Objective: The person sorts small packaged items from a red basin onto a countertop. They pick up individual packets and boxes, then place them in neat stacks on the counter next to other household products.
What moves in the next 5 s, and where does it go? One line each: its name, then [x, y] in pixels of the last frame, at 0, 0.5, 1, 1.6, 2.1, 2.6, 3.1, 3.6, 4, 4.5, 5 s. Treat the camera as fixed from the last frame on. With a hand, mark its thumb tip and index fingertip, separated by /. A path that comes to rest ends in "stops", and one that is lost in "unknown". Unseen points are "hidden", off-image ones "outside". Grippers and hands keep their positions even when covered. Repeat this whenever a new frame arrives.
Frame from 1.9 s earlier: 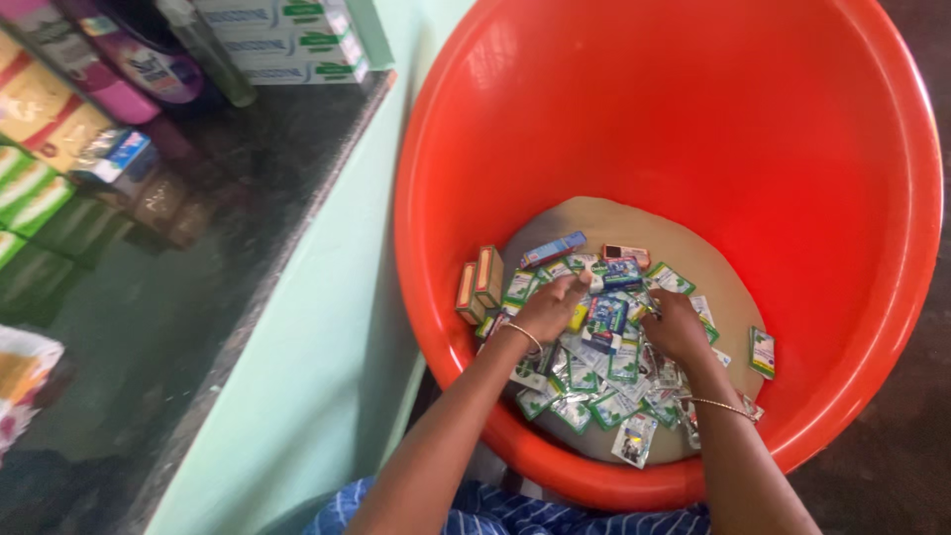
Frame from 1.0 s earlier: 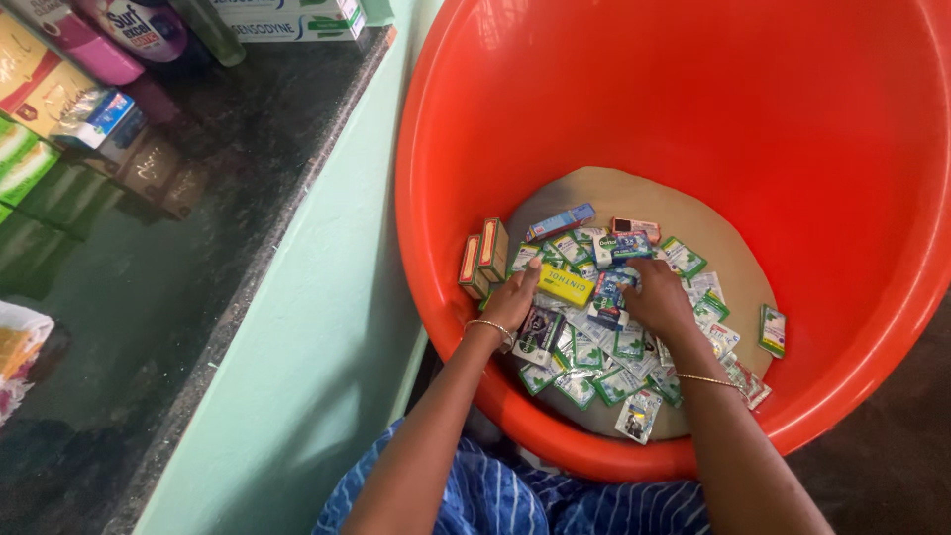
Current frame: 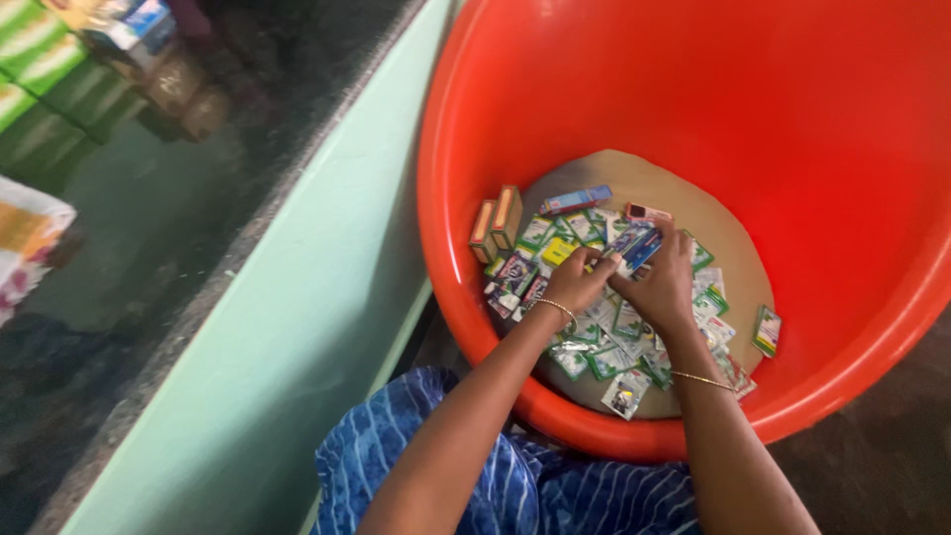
blue Dettol soap bar: [632, 248] [617, 238] [562, 233] [213, 54] [182, 9] [155, 29] hidden hidden hidden hidden outside
left hand: [617, 260]/[601, 259] [604, 258]/[580, 231] [571, 258]/[549, 221] [263, 74]/[213, 53] [91, 20]/[121, 17] [101, 19]/[149, 27] [99, 17]/[167, 47] [83, 19]/[132, 23] [79, 12]/[137, 21] [95, 8]/[131, 6] [215, 53]/[197, 34]
right hand: [612, 273]/[656, 220] [597, 266]/[653, 200] [561, 265]/[606, 208] [244, 91]/[273, 22] [204, 44]/outside unknown

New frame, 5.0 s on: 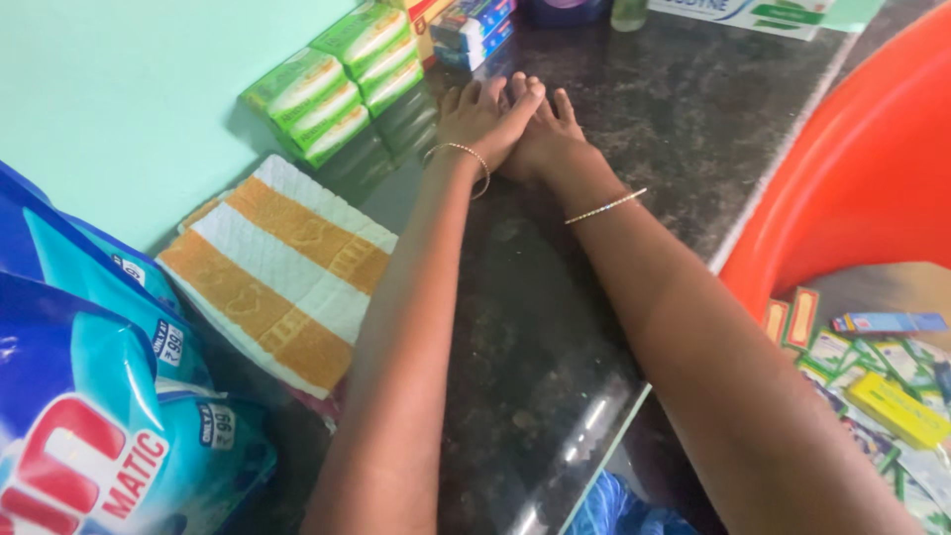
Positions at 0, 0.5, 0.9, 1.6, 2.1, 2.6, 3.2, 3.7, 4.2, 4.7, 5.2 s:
blue Dettol soap bar: hidden outside outside outside outside outside outside outside [650, 92] [528, 23] outside
left hand: [538, 99]/[510, 77] [566, 177]/[531, 143] [648, 273]/[612, 222] [948, 417]/[895, 376] [912, 389]/[878, 366] [883, 393]/[856, 361] outside outside [617, 137]/[595, 53] [487, 14]/[464, 20] [478, 61]/outside
right hand: [483, 157]/[497, 85] [533, 228]/[532, 167] [621, 334]/[614, 259] outside outside [934, 440]/outside outside outside [676, 158]/[681, 101] [494, 29]/[500, 8] [484, 20]/outside

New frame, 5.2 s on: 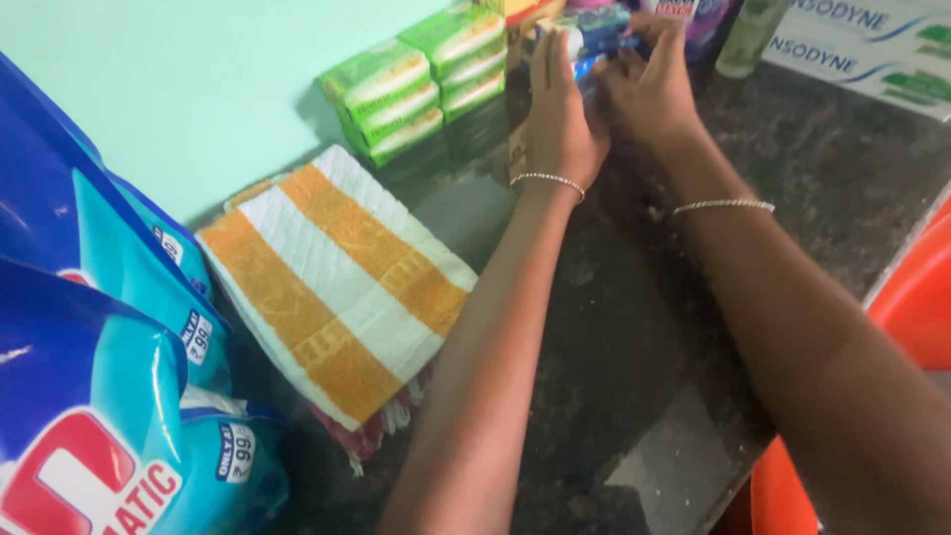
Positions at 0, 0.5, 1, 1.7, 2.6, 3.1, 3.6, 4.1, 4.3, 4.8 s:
blue Dettol soap bar: [590, 31] [578, 39] [569, 21] [568, 28] stops
left hand: [587, 109]/[560, 26] [575, 114]/[543, 44] [579, 124]/[554, 78] [572, 115]/[554, 87] [583, 121]/[559, 87] [594, 193]/[562, 136] outside/[839, 359] outside outside [930, 513]/[895, 453]
right hand: [597, 66]/[627, 26] [593, 88]/[606, 29] [589, 104]/[579, 43] [584, 102]/[562, 37] [595, 117]/[617, 63] [617, 218]/[637, 163] [923, 479]/[920, 426] outside outside outside

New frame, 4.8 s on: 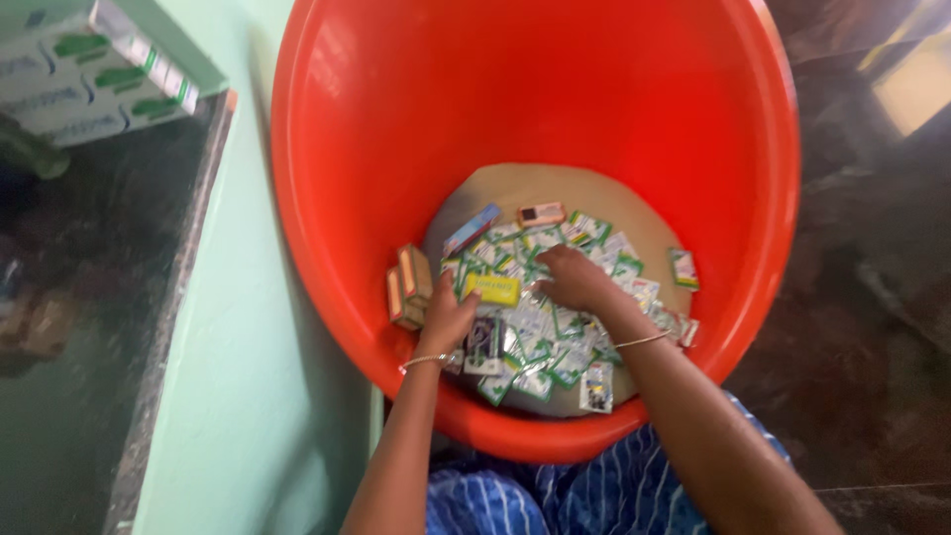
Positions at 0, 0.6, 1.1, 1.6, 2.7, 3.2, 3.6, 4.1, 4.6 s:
yellow Cinthol soap box: [492, 288] [481, 288] [496, 281] [494, 265] [491, 257] stops
dark purple Dettol soap bar: [439, 336] [439, 336] [439, 336] [439, 336] hidden [456, 286] [463, 262] [452, 258] [295, 291]
dark purple Dettol soap bar: [484, 345] [484, 345] [484, 345] [484, 345] hidden [486, 290] [493, 282] stops
left hand: [477, 291]/[452, 268] [475, 299]/[451, 278] [485, 281]/[474, 266] [482, 280]/[469, 262] [453, 331]/[429, 307] [473, 286]/[432, 265] [444, 263]/[438, 256] [438, 268]/[431, 254] [298, 311]/[256, 266]
right hand: [538, 287]/[538, 259] [503, 305]/[500, 272] [512, 312]/[509, 269] [504, 288]/[514, 257] [480, 383]/[444, 315] [487, 320]/[473, 259] [458, 299]/[472, 230] [445, 299]/[464, 227] [322, 327]/[333, 248]

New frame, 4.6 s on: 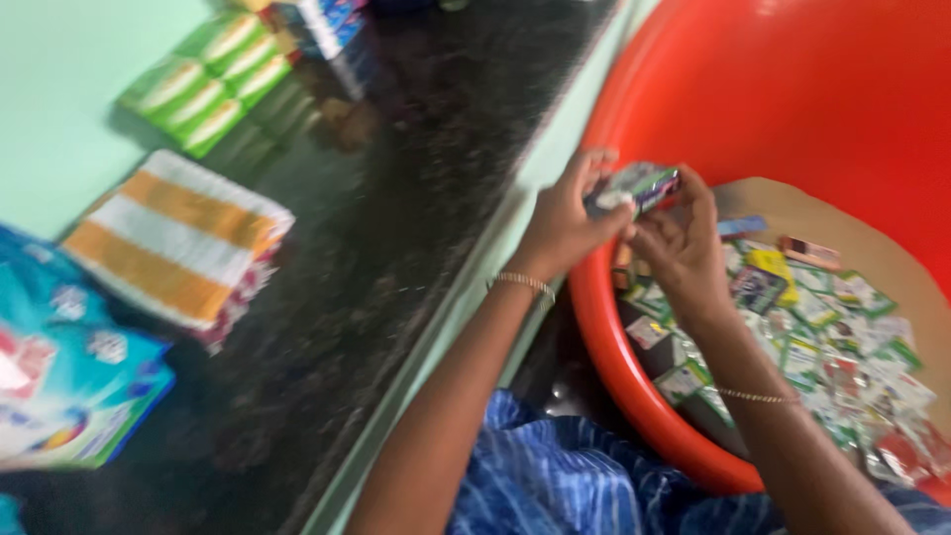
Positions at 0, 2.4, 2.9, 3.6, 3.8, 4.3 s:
dark purple Dettol soap bar: [636, 189] hidden [288, 57] stops
dark purple Dettol soap bar: [755, 293] [755, 293] [755, 293] [755, 293] [755, 293] [731, 297]
left hand: [628, 207]/[609, 153] [306, 103]/[291, 90] [319, 107]/[302, 84] [484, 174]/[463, 128] [574, 228]/[559, 162] [695, 296]/[681, 264]

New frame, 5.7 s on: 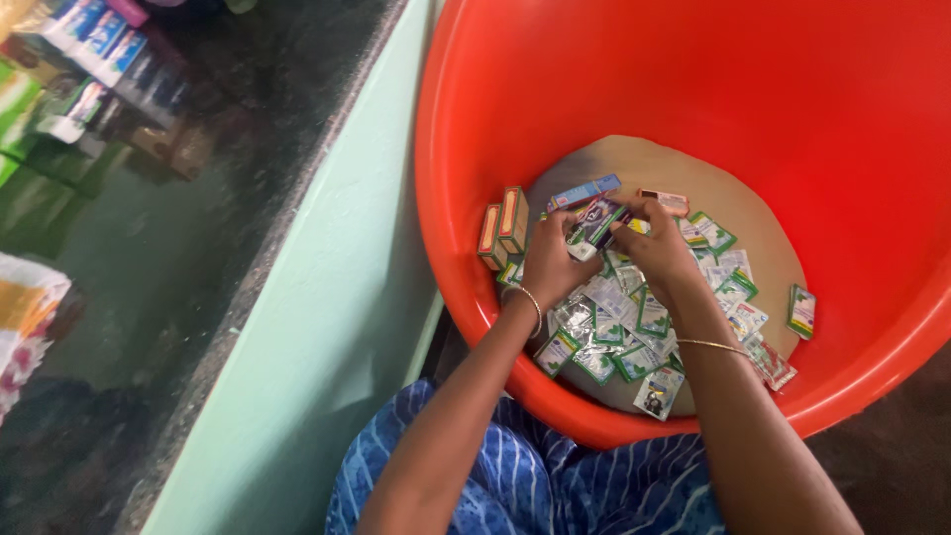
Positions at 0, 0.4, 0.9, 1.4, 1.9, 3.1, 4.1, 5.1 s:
dark purple Dettol soap bar: [594, 227] [528, 195] [248, 128] [48, 82] [98, 114] [49, 98] [49, 98] hidden
left hand: [601, 261]/[573, 219] [526, 239]/[498, 171] [291, 168]/[209, 88] [90, 83]/outside [117, 124]/[70, 125] [208, 156]/[162, 132] [605, 268]/[580, 219] [643, 207]/[641, 176]
right hand: [615, 226]/[617, 203] [556, 201]/[562, 169] [286, 167]/[318, 88] [123, 98]/[118, 50] [159, 124]/[146, 89] [191, 219]/[176, 162] [667, 256]/[681, 233] [675, 222]/[689, 197]

